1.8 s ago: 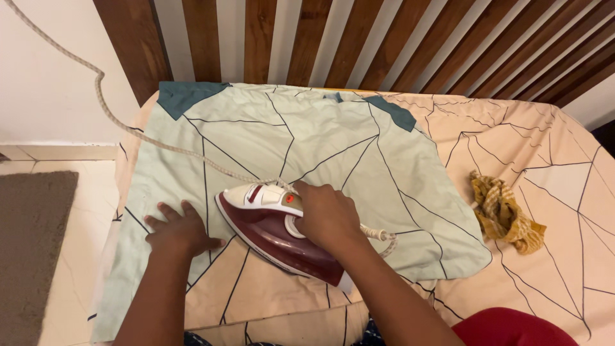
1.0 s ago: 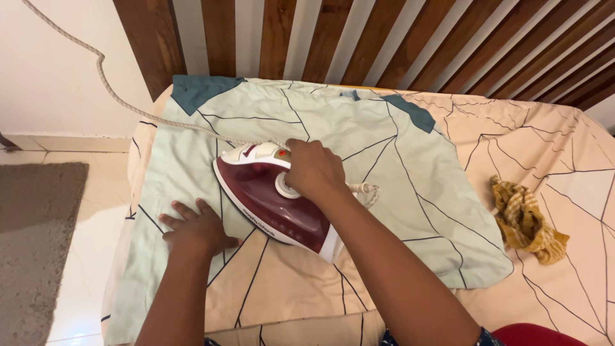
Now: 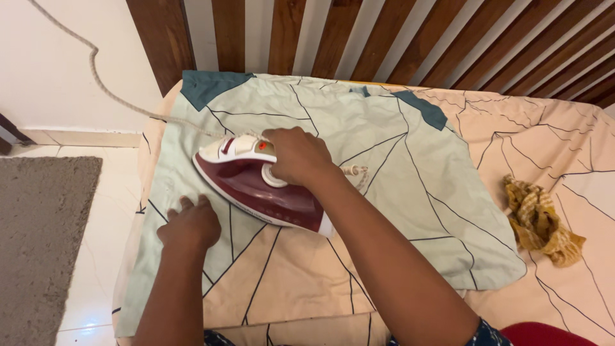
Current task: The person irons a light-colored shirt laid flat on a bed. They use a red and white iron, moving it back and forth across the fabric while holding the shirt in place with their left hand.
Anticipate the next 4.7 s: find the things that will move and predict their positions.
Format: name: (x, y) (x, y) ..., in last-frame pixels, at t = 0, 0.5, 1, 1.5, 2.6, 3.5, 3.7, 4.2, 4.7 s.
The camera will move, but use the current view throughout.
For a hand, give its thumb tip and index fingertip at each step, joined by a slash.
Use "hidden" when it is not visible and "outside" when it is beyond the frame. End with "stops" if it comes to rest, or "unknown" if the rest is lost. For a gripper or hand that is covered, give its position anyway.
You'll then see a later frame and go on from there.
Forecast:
red and white iron: (263, 186) (298, 243) (304, 261) (279, 251) (288, 251) (293, 255) (273, 255) (235, 256) (269, 235)
left hand: (201, 215)/(200, 192) (192, 218)/(191, 202) (187, 231)/(194, 217) (197, 217)/(193, 214) (163, 231)/(172, 209) (178, 228)/(181, 208) (183, 224)/(183, 209) (175, 225)/(165, 225) (148, 232)/(151, 220)
right hand: (278, 170)/(265, 138) (316, 230)/(300, 207) (328, 253)/(314, 225) (300, 239)/(294, 214) (307, 243)/(296, 215) (312, 250)/(297, 221) (299, 252)/(282, 226) (252, 245)/(239, 231) (293, 224)/(281, 201)

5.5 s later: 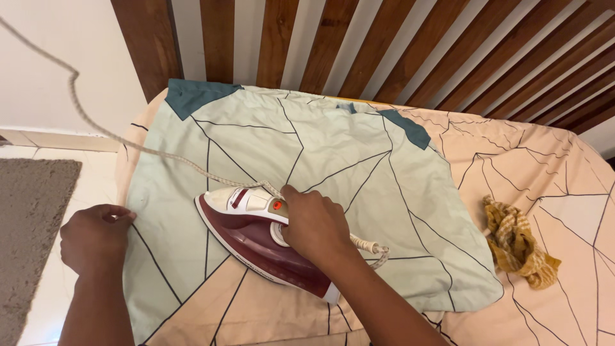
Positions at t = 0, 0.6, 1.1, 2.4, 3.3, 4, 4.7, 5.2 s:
red and white iron: (269, 240) (271, 239) (265, 238) (218, 204) (218, 134) (261, 191) (269, 212) (240, 159)
left hand: (130, 219)/(124, 216) (130, 204)/(117, 198) (16, 207)/(15, 214) (251, 286)/(228, 262) (247, 270)/(211, 241) (235, 263)/(211, 257) (240, 269)/(215, 260) (265, 266)/(236, 244)
right hand: (290, 229)/(288, 198) (292, 228)/(289, 195) (287, 227)/(287, 198) (233, 184)/(232, 164) (230, 110)/(226, 88) (272, 172)/(276, 151) (280, 201)/(289, 168) (246, 142)/(253, 114)

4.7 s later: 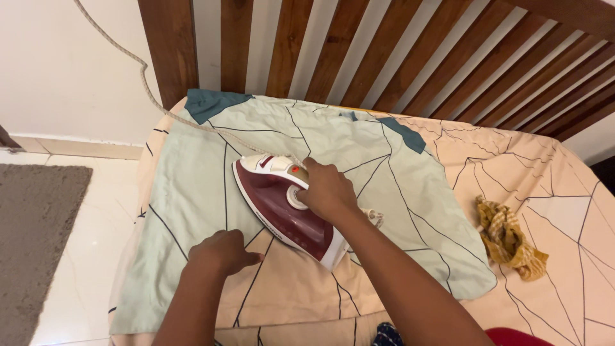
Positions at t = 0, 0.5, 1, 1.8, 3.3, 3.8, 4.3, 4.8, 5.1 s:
red and white iron: (288, 207) (261, 162) (251, 141) (315, 218) (255, 146) (293, 188) (308, 214) (299, 200) (285, 173)
left hand: (262, 260)/(238, 254) (285, 257)/(257, 238) (269, 246)/(245, 214) (250, 250)/(228, 213) (265, 247)/(243, 217) (257, 249)/(239, 216) (255, 250)/(237, 219) (262, 251)/(243, 225) (268, 251)/(250, 226)
right hand: (299, 197)/(306, 168) (267, 146)/(272, 123) (256, 128)/(261, 105) (326, 208)/(333, 186) (265, 131)/(270, 112) (302, 172)/(309, 154) (317, 209)/(330, 183) (305, 188)/(316, 161) (291, 157)/(301, 133)

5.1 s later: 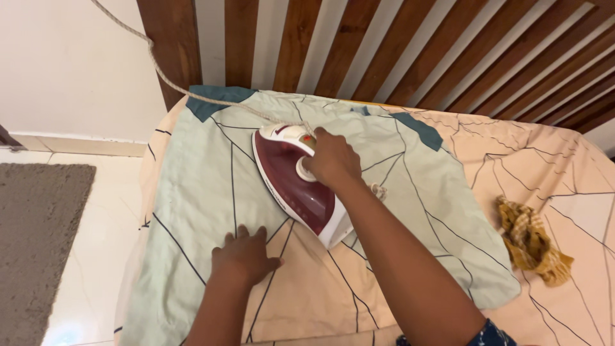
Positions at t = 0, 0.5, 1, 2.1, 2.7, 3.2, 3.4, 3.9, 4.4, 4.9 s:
red and white iron: (300, 181) (274, 138) (281, 146) (327, 209) (301, 149) (292, 133) (298, 139) (338, 200) (351, 222) (336, 185)
left hand: (281, 265)/(261, 237) (289, 260)/(268, 224) (279, 258)/(261, 223) (277, 263)/(263, 231) (291, 258)/(273, 224) (287, 254)/(270, 219) (286, 255)/(269, 220) (281, 257)/(266, 225) (281, 260)/(266, 227) (286, 258)/(269, 228)
right hand: (306, 164)/(317, 137) (277, 118)/(284, 92) (282, 130)/(292, 108) (336, 194)/(349, 166) (306, 129)/(317, 107) (295, 114)/(307, 95) (299, 121)/(310, 100) (345, 184)/(356, 159) (359, 208)/(372, 181) (342, 167)/(351, 140)

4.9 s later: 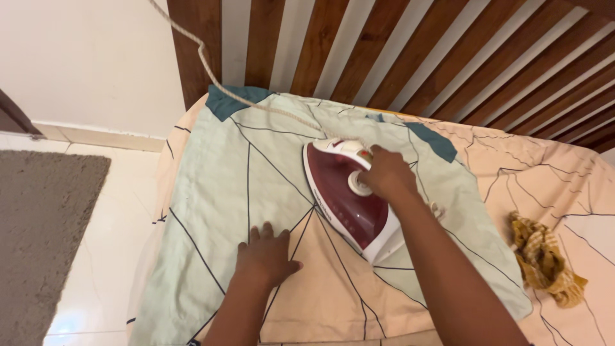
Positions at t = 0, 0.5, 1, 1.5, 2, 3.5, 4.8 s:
red and white iron: (353, 197) (336, 154) (327, 140) (347, 176) (376, 232) (348, 143) (384, 213)
left hand: (299, 267)/(283, 235) (304, 266)/(287, 230) (302, 264)/(286, 226) (295, 261)/(280, 228) (287, 260)/(274, 229) (298, 259)/(283, 224) (291, 262)/(276, 236)
right hand: (360, 179)/(370, 153) (342, 138)/(351, 112) (334, 123)/(341, 98) (355, 161)/(363, 137) (383, 225)/(391, 200) (352, 128)/(361, 115) (390, 195)/(403, 177)

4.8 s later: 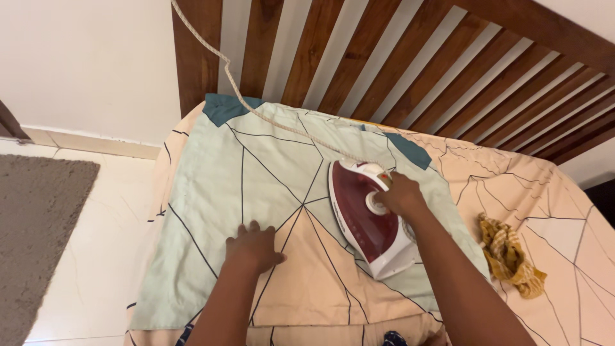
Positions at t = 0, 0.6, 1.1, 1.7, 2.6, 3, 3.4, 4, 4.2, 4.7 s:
red and white iron: (369, 216) (357, 172) (352, 159) (363, 196) (376, 235) (347, 251) (326, 260) (371, 264) (384, 259) (388, 256)
left hand: (284, 260)/(269, 236) (290, 258)/(276, 226) (290, 257)/(276, 223) (280, 255)/(268, 224) (259, 237)/(255, 213) (258, 225)/(252, 209) (258, 230)/(248, 214) (255, 242)/(244, 216) stops
right hand: (374, 200)/(386, 184) (362, 155)/(372, 145) (355, 141)/(365, 134) (370, 182)/(377, 164) (398, 234)/(382, 215) (371, 253)/(336, 222) (361, 265)/(323, 232) (401, 264)/(380, 244) (408, 258)/(391, 236) (408, 250)/(403, 228)

